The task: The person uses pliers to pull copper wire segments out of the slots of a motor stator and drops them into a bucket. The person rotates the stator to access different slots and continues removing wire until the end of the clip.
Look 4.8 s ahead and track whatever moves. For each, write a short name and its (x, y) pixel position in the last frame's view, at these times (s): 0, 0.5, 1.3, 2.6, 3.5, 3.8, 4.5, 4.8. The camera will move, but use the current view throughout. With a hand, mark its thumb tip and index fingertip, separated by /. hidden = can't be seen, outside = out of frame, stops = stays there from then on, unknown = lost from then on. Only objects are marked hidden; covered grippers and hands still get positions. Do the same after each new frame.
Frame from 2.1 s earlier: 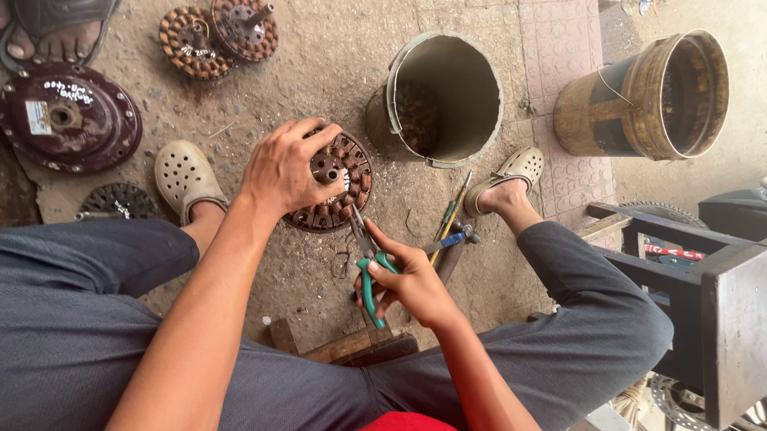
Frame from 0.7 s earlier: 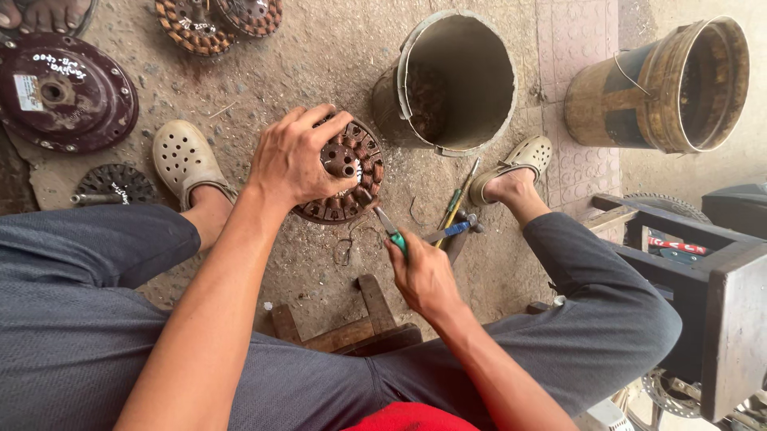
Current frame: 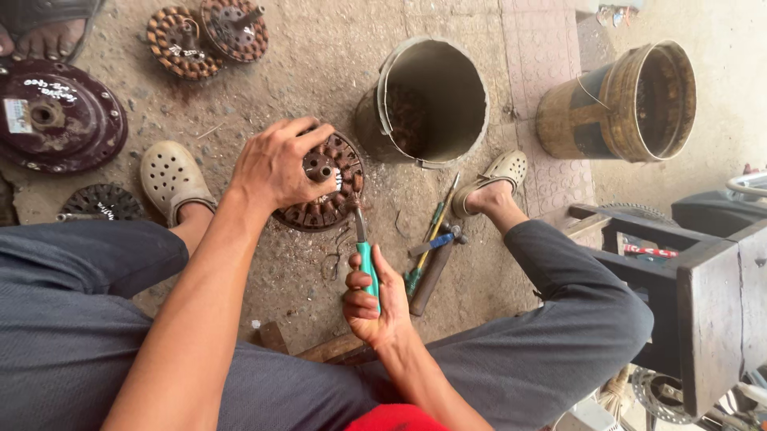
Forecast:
green-handled needle-nose pliers: (364, 249) (440, 267) (459, 225) (398, 219) (386, 216) (386, 225) (378, 223) (369, 219)
copper wire bundle: (356, 204) (427, 214) hidden hidden hidden hidden hidden hidden
right hand: (380, 243)/(365, 256) (446, 266)/(427, 292) (458, 246)/(465, 224) (427, 233)/(417, 226) (396, 237)/(392, 215) (377, 229)/(372, 201) (366, 233)/(371, 207) (354, 237)/(358, 227)

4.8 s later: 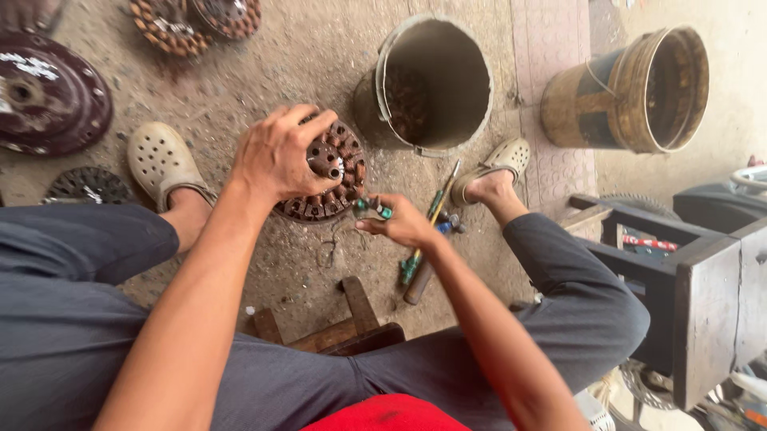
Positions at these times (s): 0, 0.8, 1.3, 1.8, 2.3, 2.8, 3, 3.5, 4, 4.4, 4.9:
green-handled needle-nose pliers: (372, 208) (372, 236) (408, 200) (440, 264) (480, 145) (463, 209) (432, 217) (407, 208) (400, 193) stops
copper wire bundle: hidden (353, 180) (362, 185) (441, 202) (468, 107) (440, 149) stops
right hand: (356, 226)/(360, 216) (357, 264)/(364, 262) (405, 209)/(411, 197) (445, 269)/(430, 283) (480, 178)/(496, 138) (453, 237)/(450, 215) (430, 240)/(422, 218) (410, 233)/(403, 198) (404, 191)/(396, 176) (398, 203)/(411, 213) (392, 213)/(407, 215)

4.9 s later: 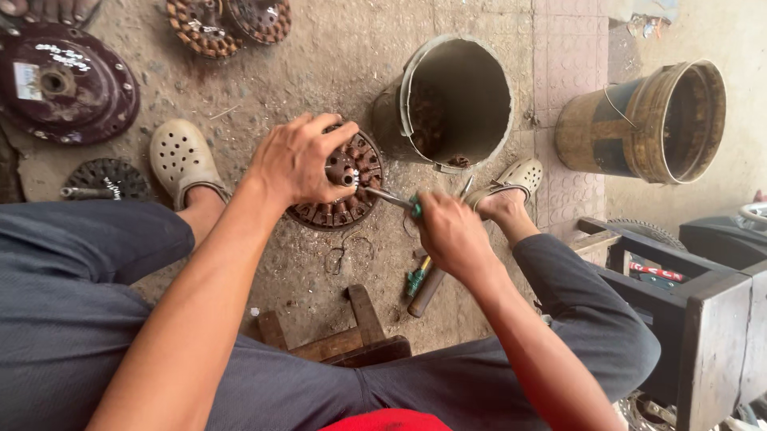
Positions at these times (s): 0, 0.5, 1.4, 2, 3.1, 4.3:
green-handled needle-nose pliers: (411, 206) (388, 242) (390, 230) (427, 212) (406, 209) (488, 209)
copper wire bundle: hidden (374, 200) (387, 181) (390, 176) (388, 163) (476, 180)
left hand: (351, 189)/(351, 128) (345, 198)/(353, 130) (352, 193)/(357, 127) (360, 194)/(358, 128) (347, 181)/(351, 124) (351, 168)/(360, 123)
right hand: (406, 222)/(420, 224) (384, 228)/(383, 251) (404, 231)/(383, 250) (422, 226)/(446, 197) (408, 214)/(396, 233) (495, 235)/(513, 199)

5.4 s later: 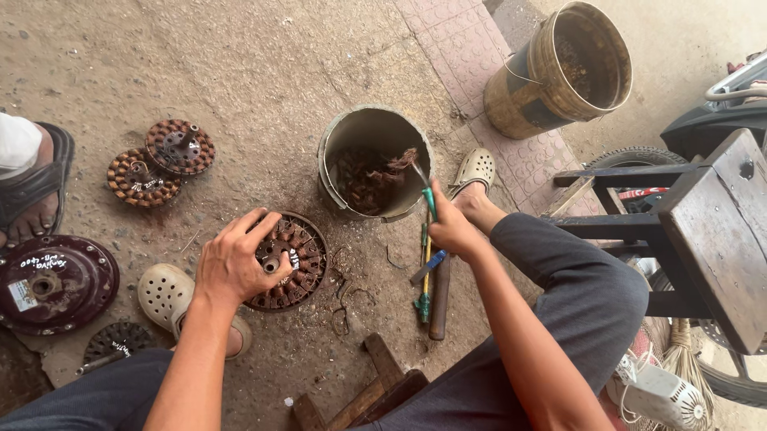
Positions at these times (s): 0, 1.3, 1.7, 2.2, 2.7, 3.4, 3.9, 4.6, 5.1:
green-handled needle-nose pliers: (428, 193) (386, 306) (402, 290) (398, 283) (418, 268) (425, 275) (425, 263) (419, 266) (377, 313)
left hand: (281, 251)/(274, 214) (288, 260)/(278, 219) (277, 305)/(254, 218) (250, 274)/(247, 277) (240, 304)/(232, 301) (269, 293)/(260, 287) (254, 302)/(245, 298) (307, 270)/(301, 268) (288, 246)/(283, 234)
right hand: (436, 232)/(436, 186) (400, 358)/(369, 316) (414, 331)/(385, 298) (404, 329)/(382, 282) (415, 301)/(401, 268) (417, 300)/(408, 271) (414, 294)/(407, 266) (409, 294)/(401, 268) (388, 331)/(383, 323)

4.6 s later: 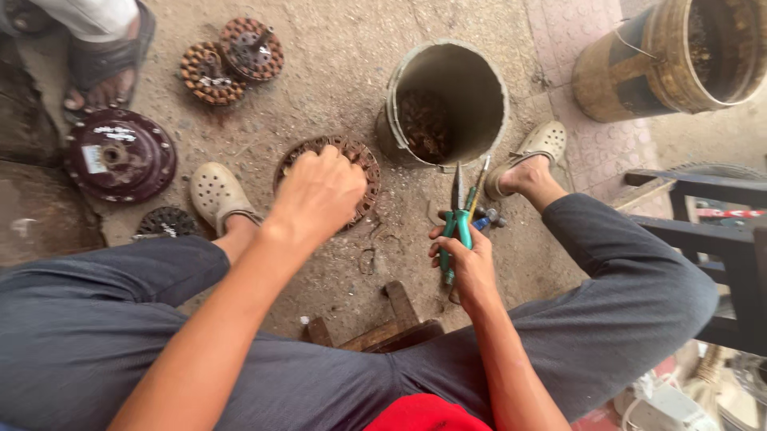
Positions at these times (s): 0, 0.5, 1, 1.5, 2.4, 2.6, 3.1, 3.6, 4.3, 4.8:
green-handled needle-nose pliers: (458, 217) (404, 249) (394, 240) (390, 239) (372, 242) (382, 238) (371, 238) (394, 226) (396, 239) (471, 190)
copper wire bundle: hidden hidden hidden hidden hidden hidden hidden hidden (369, 194) (463, 140)
left hand: (348, 185)/(343, 182) (337, 150)/(334, 144) (318, 118)/(312, 115) (332, 133)/(324, 128) (333, 135)/(324, 138) (334, 135)/(322, 137) (338, 135)/(321, 153) (339, 133)/(322, 145) stops
right hand: (441, 241)/(438, 215) (411, 268)/(408, 261) (397, 256)/(397, 232) (390, 247)/(394, 227) (374, 242)/(372, 266) (378, 246)/(380, 261) (372, 249)/(365, 261) (397, 228)/(405, 204) (421, 259)/(408, 268) (468, 221)/(459, 192)

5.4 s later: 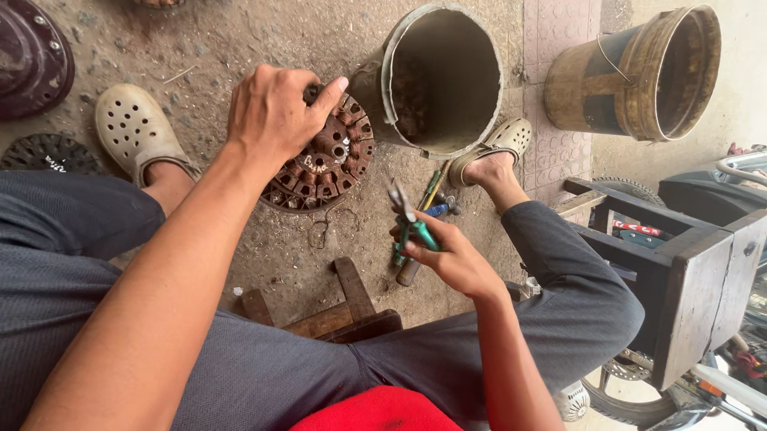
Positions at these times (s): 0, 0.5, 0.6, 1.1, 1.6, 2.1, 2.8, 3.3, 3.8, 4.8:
green-handled needle-nose pliers: (410, 220) (396, 200) (400, 196) (380, 186) (364, 220) (372, 216) (394, 202) (430, 280) (476, 155) (356, 143)
round slotted motor stator: (316, 151) (317, 148) (318, 149) (313, 139) (310, 159) (314, 157) (317, 152) (317, 157) (313, 156) (257, 111)
copper wire bundle: hidden hidden hidden hidden hidden (339, 180) (361, 169) (426, 215) (482, 105) hidden
left hand: (341, 89)/(312, 88) (341, 84)/(309, 102) (341, 84)/(307, 104) (337, 80)/(301, 106) (345, 99)/(309, 109) (352, 98)/(304, 116) (354, 99)/(311, 113) (352, 100)/(307, 115) (348, 101)/(301, 120) (257, 23)/(224, 18)
right hand: (408, 249)/(401, 213) (402, 214)/(400, 194) (406, 210)/(405, 198) (386, 204)/(392, 199) (357, 230)/(354, 226) (365, 243)/(367, 251) (382, 210)/(389, 222) (432, 273)/(424, 303) (477, 184)/(491, 141) (379, 166)/(366, 130)

